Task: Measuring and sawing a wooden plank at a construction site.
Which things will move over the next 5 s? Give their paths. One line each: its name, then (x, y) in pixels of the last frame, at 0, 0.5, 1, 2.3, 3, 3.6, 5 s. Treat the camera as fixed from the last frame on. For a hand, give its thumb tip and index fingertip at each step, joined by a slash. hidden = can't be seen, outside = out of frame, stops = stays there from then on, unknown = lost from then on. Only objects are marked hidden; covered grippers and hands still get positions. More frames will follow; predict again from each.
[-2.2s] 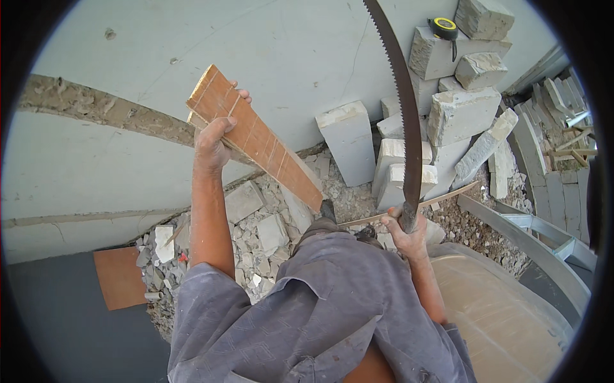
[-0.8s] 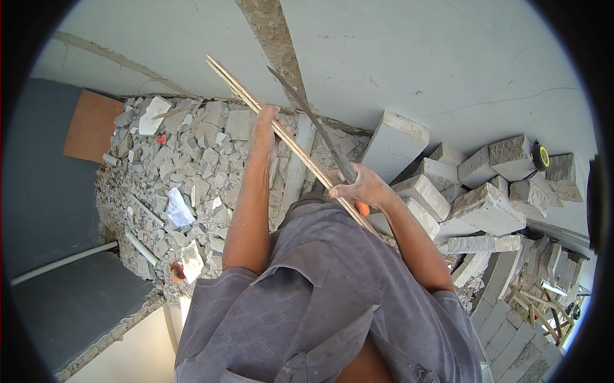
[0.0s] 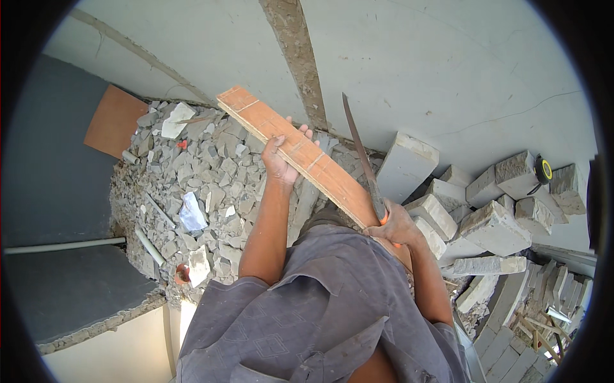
bundle of plywood strips: (315, 166) (272, 187) (250, 175) (119, 186) (145, 258) (193, 282) (191, 311)
curved saw with orange handle: (366, 168) (320, 180) (302, 169) (102, 117) (128, 136) (174, 197) (143, 250)
left hand: (282, 136)/(290, 122) (226, 157)/(238, 151) (223, 164)/(232, 156) (121, 179)/(122, 181) (141, 248)/(143, 252) (185, 327)/(181, 313) (165, 313)/(169, 308)
right hand: (369, 235)/(379, 206) (349, 242)/(348, 210) (332, 216)/(332, 198) (146, 84)/(139, 83) (142, 134)/(137, 132) (193, 182)/(186, 179) (156, 223)/(151, 224)

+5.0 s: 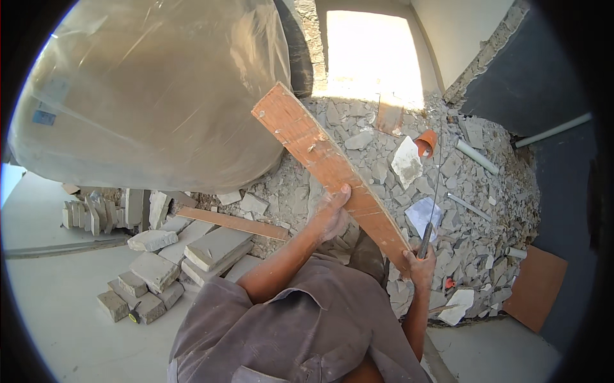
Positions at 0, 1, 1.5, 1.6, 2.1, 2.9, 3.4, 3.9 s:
bundle of plywood strips: (338, 177) (193, 316) (180, 272) (181, 250) (261, 159) (358, 77) (347, 4) outside
curved saw with orange handle: (432, 213) (315, 210) (340, 193) (377, 205) (416, 137) (452, 51) (423, 21) (403, 4)
left hand: (347, 187)/(357, 179) (190, 318)/(192, 309) (181, 273)/(189, 266) (187, 251)/(196, 247) (268, 172)/(260, 174) (359, 73)/(351, 83) (349, 1)/(346, 9) outside
right hand: (407, 253)/(417, 250) (349, 215)/(358, 210) (355, 214)/(365, 208) (376, 221)/(387, 219) (407, 268)/(410, 272) (468, 70)/(478, 87) (457, 89)/(462, 98) (411, 15)/(416, 18)

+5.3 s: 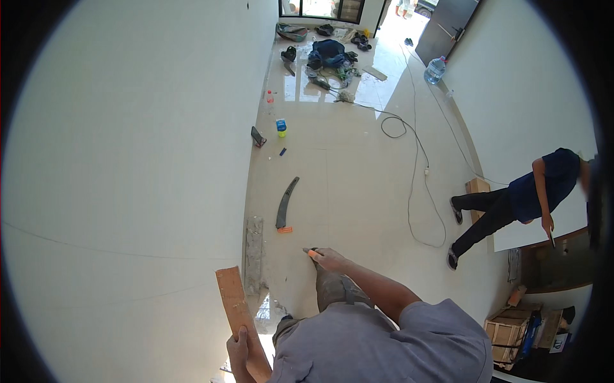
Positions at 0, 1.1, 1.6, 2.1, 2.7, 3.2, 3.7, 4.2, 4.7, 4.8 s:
bundle of plywood strips: (243, 327) (315, 330) (297, 289) (262, 274) (256, 275) stops
curved saw with orange handle: (312, 253) (278, 213) (272, 210) stops
left hand: (243, 330)/(245, 335) (303, 321)/(307, 326) (293, 293)/(294, 298) (322, 318)/(321, 322) (349, 343)/(351, 347) (299, 285)/(300, 291) (297, 285)/(297, 290) (298, 292)/(299, 297) (315, 316)/(317, 320) (321, 322)/(323, 325)
right hand: (311, 253)/(314, 255) (294, 235)/(286, 227) (276, 253)/(276, 255) (269, 237)/(270, 236) (359, 238)/(360, 238) (390, 229)/(391, 231) (379, 239)/(374, 240) (377, 239)/(366, 242) (386, 228)/(380, 238) (387, 221)/(383, 230)

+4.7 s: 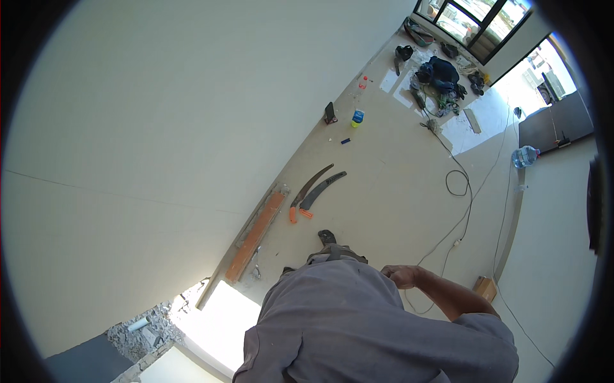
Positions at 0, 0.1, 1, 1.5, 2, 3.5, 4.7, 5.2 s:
left hand: (277, 310)/(277, 312) (279, 317)/(278, 319) (306, 285)/(305, 281) (305, 281)/(304, 286) (302, 275)/(303, 282) (311, 285)/(311, 282) (328, 280)/(323, 262) (332, 282)/(328, 267)
right hand: (382, 291)/(371, 293) (387, 287)/(378, 291) (390, 286)/(393, 290) (331, 286)/(320, 276) (305, 308)/(310, 300) (322, 288)/(317, 272) (334, 249)/(338, 250) (352, 274)/(355, 274)

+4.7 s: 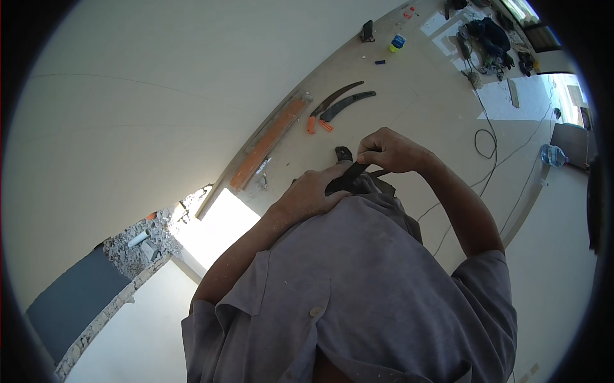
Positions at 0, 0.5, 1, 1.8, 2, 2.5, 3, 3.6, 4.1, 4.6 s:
left hand: (350, 196)/(346, 174) (354, 199)/(350, 181) (343, 194)/(339, 181) (349, 197)/(343, 183) (348, 196)/(344, 183) (351, 191)/(345, 169) (351, 193)/(350, 182) (350, 188)/(355, 181) (356, 189)/(363, 182) (356, 189)/(360, 185)
right hand: (362, 160)/(366, 162) (378, 193)/(380, 195) (364, 162)/(366, 158) (358, 194)/(353, 190) (358, 193)/(353, 188) (357, 190)/(354, 183) (362, 192)/(354, 185) (366, 172)/(362, 164) (360, 159)/(364, 155) (374, 168)/(376, 166)

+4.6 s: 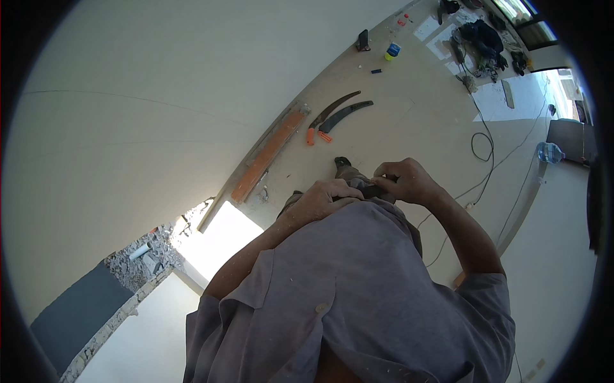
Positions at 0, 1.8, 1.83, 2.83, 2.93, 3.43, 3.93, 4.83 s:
left hand: (358, 202)/(362, 198) (338, 208)/(333, 195) (337, 208)/(331, 195) (365, 212)/(355, 215) (386, 210)/(373, 212) (429, 159)/(421, 157) (491, 103)/(483, 100) (494, 83)/(489, 83)
right hand: (375, 181)/(377, 179) (357, 183)/(354, 181) (358, 183)/(356, 182) (398, 224)/(398, 218) (411, 219)/(410, 213) (471, 181)/(469, 179) (459, 216)/(455, 216) (536, 163)/(534, 163)

